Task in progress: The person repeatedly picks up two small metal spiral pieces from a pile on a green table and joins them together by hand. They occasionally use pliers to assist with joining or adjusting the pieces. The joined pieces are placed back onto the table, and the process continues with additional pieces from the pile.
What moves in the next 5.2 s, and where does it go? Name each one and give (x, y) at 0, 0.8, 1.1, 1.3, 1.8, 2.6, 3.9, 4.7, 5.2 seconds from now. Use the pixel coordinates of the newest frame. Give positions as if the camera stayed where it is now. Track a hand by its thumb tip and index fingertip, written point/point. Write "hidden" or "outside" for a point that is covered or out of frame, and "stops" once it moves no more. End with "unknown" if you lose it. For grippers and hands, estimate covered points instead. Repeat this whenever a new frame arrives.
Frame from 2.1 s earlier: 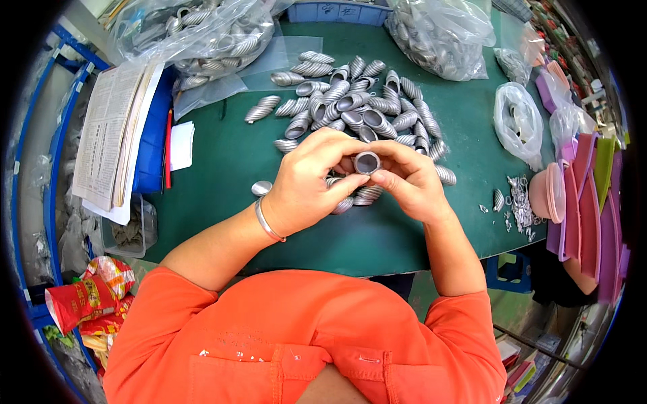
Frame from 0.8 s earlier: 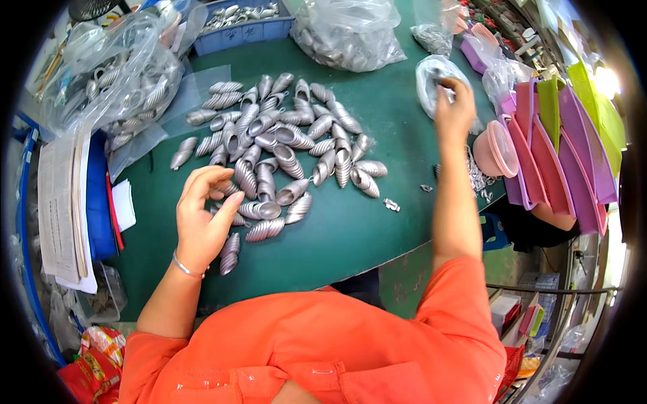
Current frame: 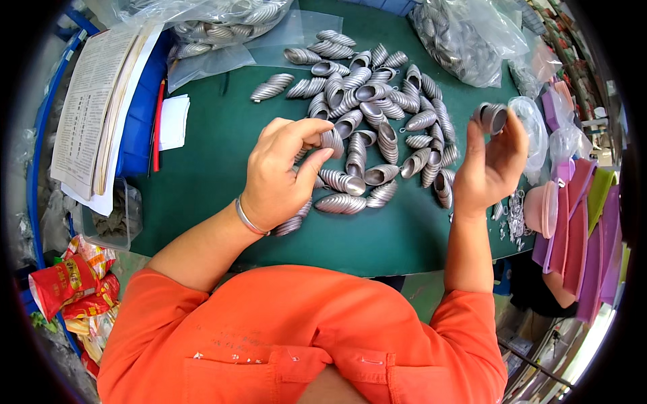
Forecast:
silver spiral metal piece: (490, 117) (332, 164) (330, 188) (328, 197) (329, 204) (322, 201) (358, 166) (353, 174) (354, 179)
left hand: (325, 152)/(332, 129) (338, 152)/(318, 154) (335, 171)/(315, 176) (339, 194)/(313, 190) (353, 202)/(328, 199) (338, 167)/(319, 177) (360, 201)/(371, 149) (373, 151)/(334, 172) (384, 188)/(351, 171)
right hand: (452, 124)/(480, 104) (330, 182)/(337, 151) (309, 221)/(320, 180) (318, 238)/(322, 214) (312, 241)/(320, 246) (302, 212)/(312, 200) (356, 184)/(351, 144) (328, 183)/(343, 171) (333, 208)/(334, 205)

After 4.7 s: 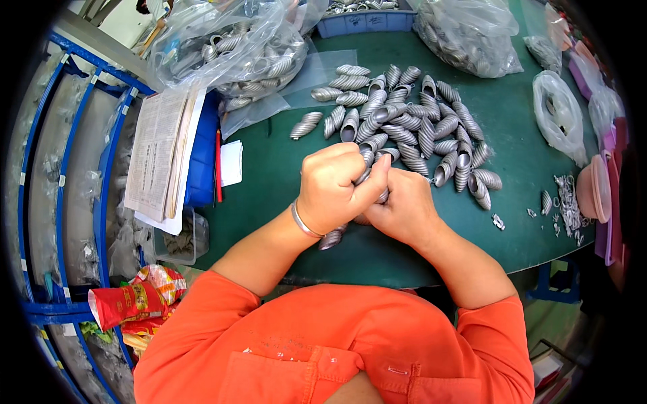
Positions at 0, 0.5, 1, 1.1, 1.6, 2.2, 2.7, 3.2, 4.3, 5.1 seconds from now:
silver spiral metal piece: (375, 186) (376, 190) (388, 180) (390, 185) (375, 163) (386, 169) (375, 169) (424, 141) hidden hidden
large clear bag of metal pieces: (235, 56) (235, 56) (235, 56) (235, 56) (235, 56) (235, 56) (235, 56) (235, 56) (248, 64) (247, 59)
left hand: (382, 161)/(350, 184) (399, 193)/(369, 183) (386, 152)/(370, 165) (385, 154)/(369, 167) (366, 134)/(359, 152) (381, 138)/(368, 155) (369, 138)/(360, 155) (306, 34)/outside (275, 71)/(267, 40) (274, 69)/(266, 39)
right hand: (358, 198)/(371, 186) (363, 220)/(367, 217) (366, 191)/(374, 196) (370, 205)/(372, 203) (375, 180)/(380, 179) (369, 186)/(384, 187) (368, 181)/(376, 180) (412, 158)/(418, 131) (273, 6)/outside outside

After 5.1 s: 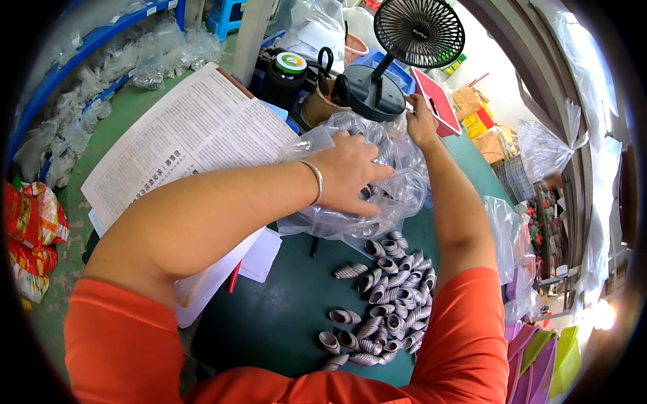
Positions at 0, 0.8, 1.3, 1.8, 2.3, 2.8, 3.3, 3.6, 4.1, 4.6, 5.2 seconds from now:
large clear bag of metal pieces: (364, 180) (364, 179) (364, 181) (362, 180) (360, 180) (361, 180) (353, 177) stops
right hand: (406, 113)/(411, 95) (404, 113)/(405, 96) (400, 113)/(402, 96) (399, 114)/(401, 98) (423, 111)/(424, 95) (422, 108)/(426, 94) (521, 154)/(527, 156) (536, 135)/(540, 137) (520, 122)/(525, 124) (515, 125)/(521, 127) (489, 149)/(498, 149)

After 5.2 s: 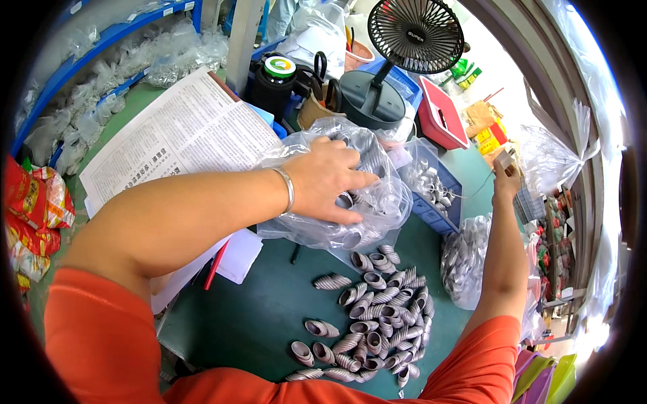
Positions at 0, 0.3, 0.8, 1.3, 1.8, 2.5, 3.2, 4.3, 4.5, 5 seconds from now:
white charger with cable: (504, 160) (480, 123) (393, 96) (377, 84) (377, 84) (377, 84) hidden hidden hidden hidden
large clear bag of metal pieces: (342, 184) (340, 184) (341, 186) (340, 187) (341, 186) (335, 176) (343, 176) (339, 157) stops
left hand: (353, 216)/(372, 180) (352, 214)/(371, 178) (355, 215)/(372, 179) (353, 217)/(371, 181) (351, 214)/(369, 177) (353, 183)/(359, 157) (322, 204)/(327, 183) (349, 302)/(350, 288) (346, 288)/(342, 282) (333, 285)/(347, 274)
right hand: (495, 160)/(505, 161) (471, 135)/(488, 118) (391, 109)/(406, 96) (403, 94)/(406, 89) (420, 150)/(423, 150) (451, 279)/(452, 270) (398, 385)/(401, 382) (365, 342)/(373, 335) (376, 342)/(388, 332) (376, 341)/(387, 332)

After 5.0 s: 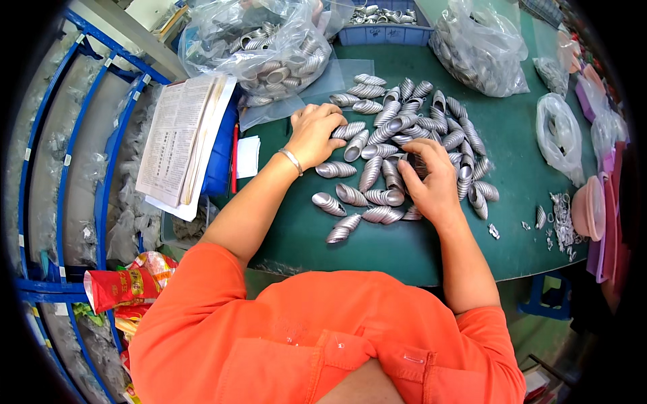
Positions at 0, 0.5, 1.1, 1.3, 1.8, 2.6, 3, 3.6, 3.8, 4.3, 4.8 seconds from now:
silver spiral metal piece: (414, 164) (393, 178) (397, 193) (400, 200) (410, 181) (423, 155) (408, 172) (387, 186) (384, 187) (387, 190) (397, 211)
silver spiral metal piece: (312, 131) (312, 131) (312, 131) (312, 131) (312, 131) (306, 130) (382, 160) (373, 169) (367, 170) (373, 170) (386, 197)
silver spiral metal piece: (349, 130) (377, 165) (387, 178) (389, 184) (396, 173) (403, 159) hidden hidden hidden hidden hidden
left hand: (341, 139)/(343, 122) (385, 170)/(378, 166) (408, 175)/(388, 179) (406, 190)/(389, 191) (419, 225)/(401, 212) (320, 138)/(301, 122) (383, 159)/(379, 145) (389, 165)/(374, 155) (387, 167)/(373, 161) (401, 162)/(377, 176) (414, 193)/(392, 195)
right hand: (404, 164)/(409, 148) (383, 189)/(386, 159) (376, 205)/(383, 189) (371, 220)/(368, 207) (377, 243)/(373, 228) (419, 164)/(429, 139) (390, 180)/(400, 148) (369, 198)/(378, 160) (371, 199)/(380, 163) (372, 201)/(377, 184) (377, 236)/(388, 240)

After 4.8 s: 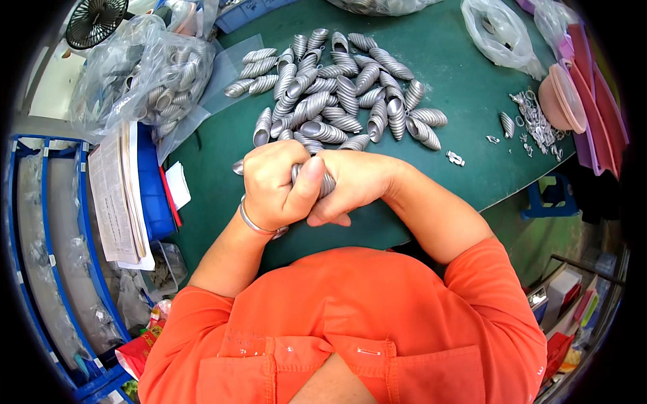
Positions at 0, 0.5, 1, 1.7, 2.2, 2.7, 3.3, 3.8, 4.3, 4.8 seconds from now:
silver spiral metal piece: (325, 183) (329, 190) hidden hidden hidden (339, 136) (509, 36) hidden hidden hidden
silver spiral metal piece: (300, 175) (299, 186) hidden hidden hidden (276, 149) (277, 146) (267, 125) (293, 152) (297, 150)
left hand: (324, 161)/(306, 170) (308, 169)/(295, 179) (316, 210)/(300, 208) (313, 226)/(297, 223) (280, 182)/(272, 186) (291, 145)/(274, 122) (285, 150)/(267, 115) (303, 155)/(264, 96) (302, 167)/(290, 131) (305, 168)/(283, 131)
right hand: (311, 218)/(328, 217) (302, 204)/(307, 200) (320, 249)/(313, 239) (325, 257)/(307, 246) (330, 260)/(329, 246) (301, 129)/(324, 129) (503, 39)/(504, 25) (315, 161)/(299, 132) (319, 159)/(313, 129) (317, 163)/(310, 146)

